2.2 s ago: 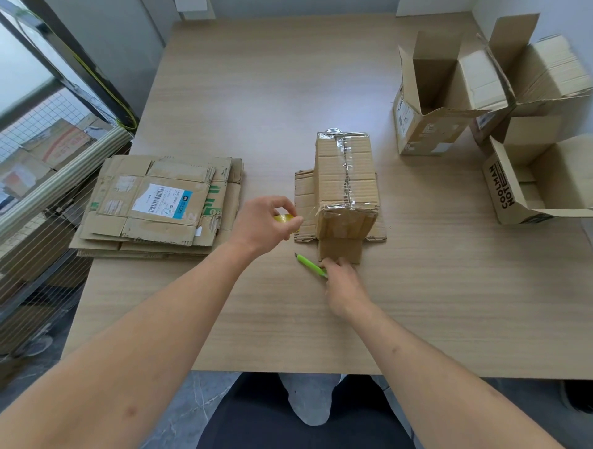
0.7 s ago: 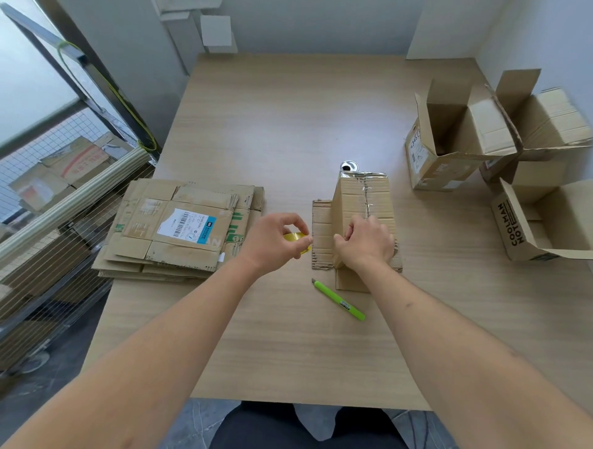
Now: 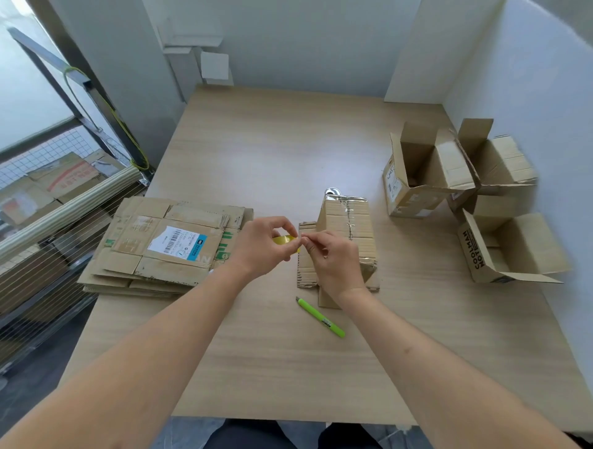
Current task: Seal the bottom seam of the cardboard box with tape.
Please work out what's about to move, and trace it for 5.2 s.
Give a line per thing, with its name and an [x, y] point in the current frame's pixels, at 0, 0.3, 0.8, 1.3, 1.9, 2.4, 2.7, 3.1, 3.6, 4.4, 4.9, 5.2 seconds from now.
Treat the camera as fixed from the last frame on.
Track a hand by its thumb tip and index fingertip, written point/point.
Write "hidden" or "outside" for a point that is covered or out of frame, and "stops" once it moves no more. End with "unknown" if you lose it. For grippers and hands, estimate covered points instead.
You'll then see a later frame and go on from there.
cardboard box with white label: [345, 243] [345, 243] [342, 244] [342, 246] [347, 244] [351, 244] [356, 243] [354, 242] [336, 236] [340, 229] [344, 228] [336, 230]
yellow tape roll: [284, 242] [289, 240] [277, 268] [277, 294] stops
left hand: [304, 239]/[295, 239] [308, 242]/[302, 231] [284, 268]/[289, 253] [281, 302]/[289, 285] [331, 272]/[333, 261] [334, 268]/[334, 257] [340, 263]/[336, 254] [337, 266]/[337, 257] [328, 252]/[337, 254] [320, 226]/[328, 211] [321, 251]/[322, 236] [309, 250]/[318, 246]
right hand: [304, 239]/[302, 237] [312, 236]/[312, 245] [330, 268]/[334, 250] [344, 273]/[336, 257] [364, 271]/[351, 248] [370, 267]/[368, 264] [362, 272]/[365, 260] [362, 273]/[367, 260] [353, 263]/[352, 240] [365, 244]/[361, 215] [334, 226]/[355, 212] [337, 235]/[332, 206]

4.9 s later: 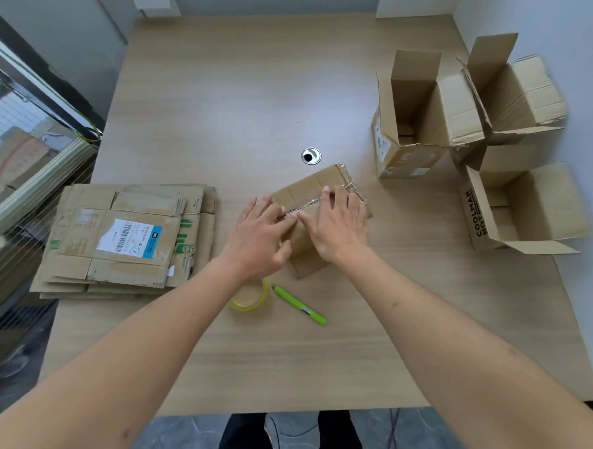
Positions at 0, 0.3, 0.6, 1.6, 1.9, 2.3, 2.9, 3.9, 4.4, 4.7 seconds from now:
cardboard box with white label: [313, 213] [305, 215] [304, 206] [301, 201] [303, 201] [299, 181] [287, 203] [311, 213] [307, 187] [313, 151]
left hand: [287, 243]/[291, 220] [273, 242]/[286, 235] [281, 244]/[289, 236] [277, 246]/[287, 226] [277, 257]/[288, 216] [238, 231]/[241, 200] [254, 215]/[247, 238] [303, 267]/[276, 203] [296, 233]/[272, 177] [315, 191]/[285, 142]
right hand: [303, 209]/[330, 186] [308, 220]/[299, 184] [309, 252]/[315, 248] [308, 242]/[321, 231] [284, 240]/[321, 211] [326, 208]/[343, 199] [325, 252]/[323, 249] [333, 243]/[354, 216] [331, 211]/[341, 185] [336, 171]/[350, 146]

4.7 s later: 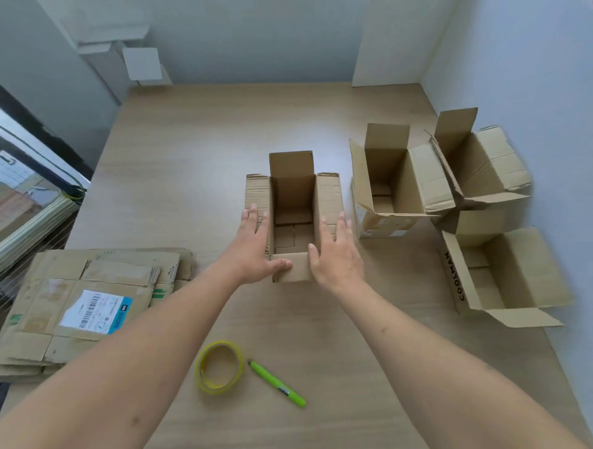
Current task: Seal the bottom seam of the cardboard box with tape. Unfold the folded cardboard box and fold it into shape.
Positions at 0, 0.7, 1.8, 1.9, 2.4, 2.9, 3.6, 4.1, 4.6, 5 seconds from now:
cardboard box with white label: [293, 215] [320, 177] [319, 187] stops
cardboard box with blue and white label: [85, 310] [85, 310] [85, 310] [85, 310] [80, 312] [55, 327] outside [219, 408] [364, 364] [344, 338]
left hand: [292, 260]/[263, 210] [315, 219]/[301, 183] [80, 313]/[87, 281] [67, 316]/[75, 285] [71, 316]/[62, 283] [35, 322]/[4, 288] outside [166, 387]/[172, 286] [313, 375]/[330, 284] [326, 340]/[347, 298]
right hand: [313, 241]/[327, 214] [331, 220]/[330, 192] [103, 311]/[132, 302] [103, 314]/[128, 306] [129, 309]/[154, 302] [91, 314]/[135, 289] outside/[87, 324] [312, 383]/[331, 298] [424, 324]/[481, 291] [402, 314]/[400, 298]

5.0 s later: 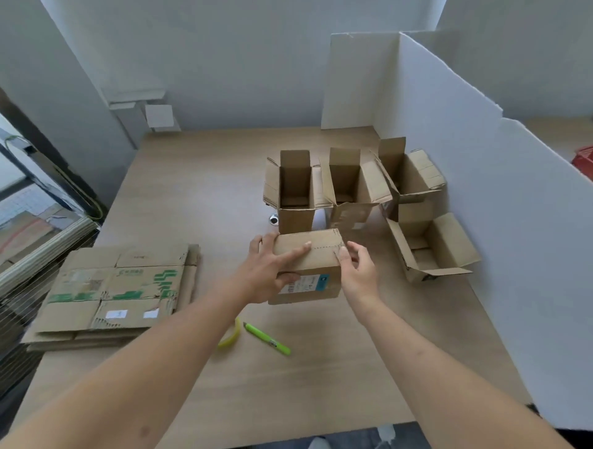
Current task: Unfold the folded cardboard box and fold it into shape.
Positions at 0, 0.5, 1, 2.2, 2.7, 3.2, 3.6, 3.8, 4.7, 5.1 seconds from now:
cardboard box with blue and white label: [308, 266] [301, 281] [315, 290] [271, 288] [265, 309] stops
yellow tape roll: [226, 333] [226, 333] [226, 333] [221, 326] [236, 285] [247, 291] [246, 292] [247, 292] [237, 288] [243, 290]
left hand: [297, 272]/[309, 241] [289, 285]/[297, 259] [305, 299]/[312, 270] [225, 348]/[218, 307] [243, 305]/[232, 265] [249, 311]/[244, 271] [247, 312]/[245, 271] [248, 314]/[245, 271] [242, 278]/[257, 256] [259, 287]/[269, 258]
right hand: [344, 247]/[345, 244] [342, 281]/[334, 300] [352, 287]/[352, 284] [275, 282]/[276, 270] [263, 303]/[266, 289] [270, 303]/[268, 293] [267, 295]/[269, 296] [269, 295]/[268, 298] [275, 290]/[277, 294] [294, 291]/[298, 294]

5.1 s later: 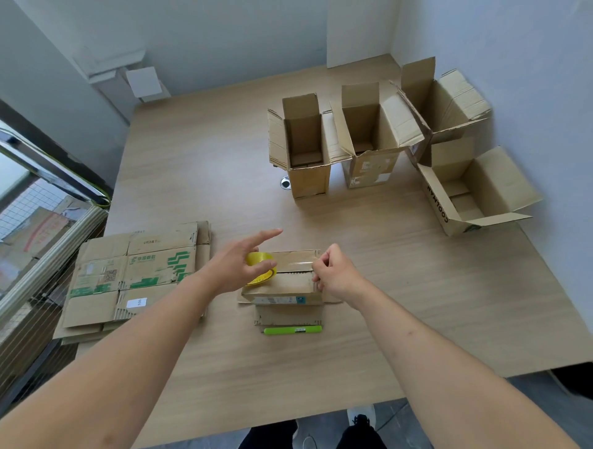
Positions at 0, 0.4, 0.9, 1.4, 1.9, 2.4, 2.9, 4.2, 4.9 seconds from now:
cardboard box with blue and white label: [285, 285] [285, 285] [285, 285] [285, 285] [285, 285] [291, 287] [290, 282] [312, 267] [315, 258]
yellow tape roll: [259, 268] [279, 264] [279, 264] [283, 263] [282, 265] [285, 267] [251, 271] [270, 282] [268, 290]
left hand: [277, 262]/[284, 228] [298, 264]/[308, 227] [297, 266]/[306, 231] [300, 264]/[309, 230] [299, 266]/[307, 229] [307, 264]/[311, 229] [269, 259]/[279, 229] [281, 271]/[283, 250] [277, 279]/[270, 261]
right hand: [317, 262]/[322, 264] [338, 274]/[341, 278] [340, 272]/[340, 276] [343, 273]/[344, 274] [323, 275]/[331, 273] [315, 267]/[314, 277] [318, 269]/[318, 276] [322, 257]/[335, 234] [286, 266]/[318, 245]

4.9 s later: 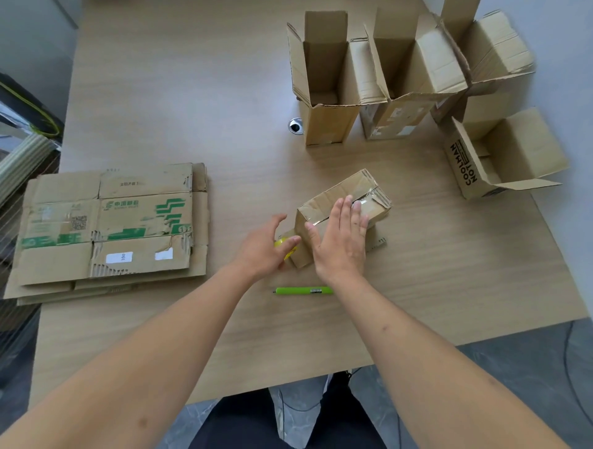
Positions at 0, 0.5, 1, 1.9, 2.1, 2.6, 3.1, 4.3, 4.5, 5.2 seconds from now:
cardboard box with blue and white label: [341, 215] [340, 215] [340, 216] [340, 216] [340, 216] [340, 216] [340, 216] [312, 199] stops
yellow tape roll: [284, 248] [279, 241] [280, 246] [279, 245] [276, 243] [273, 236] [272, 237] [264, 224] [272, 216] [261, 225]
green utility knife: [304, 291] [304, 291] [303, 290] [313, 250] [307, 250] [314, 266] [312, 276] [324, 282] stops
left hand: [296, 236]/[285, 215] [286, 229]/[282, 231] [280, 235]/[286, 235] [283, 236]/[283, 241] [282, 236]/[283, 241] [281, 231]/[283, 235] [279, 229]/[281, 233] [275, 214]/[276, 219] [284, 206]/[284, 211] [285, 208]/[283, 184]
right hand: [310, 221]/[345, 199] [317, 213]/[336, 196] [299, 292]/[304, 283] [317, 264]/[323, 264] [313, 263]/[312, 250] [322, 273]/[326, 268] [316, 280]/[320, 272] [324, 229]/[302, 213] [301, 208]/[300, 203] [319, 199]/[323, 203]

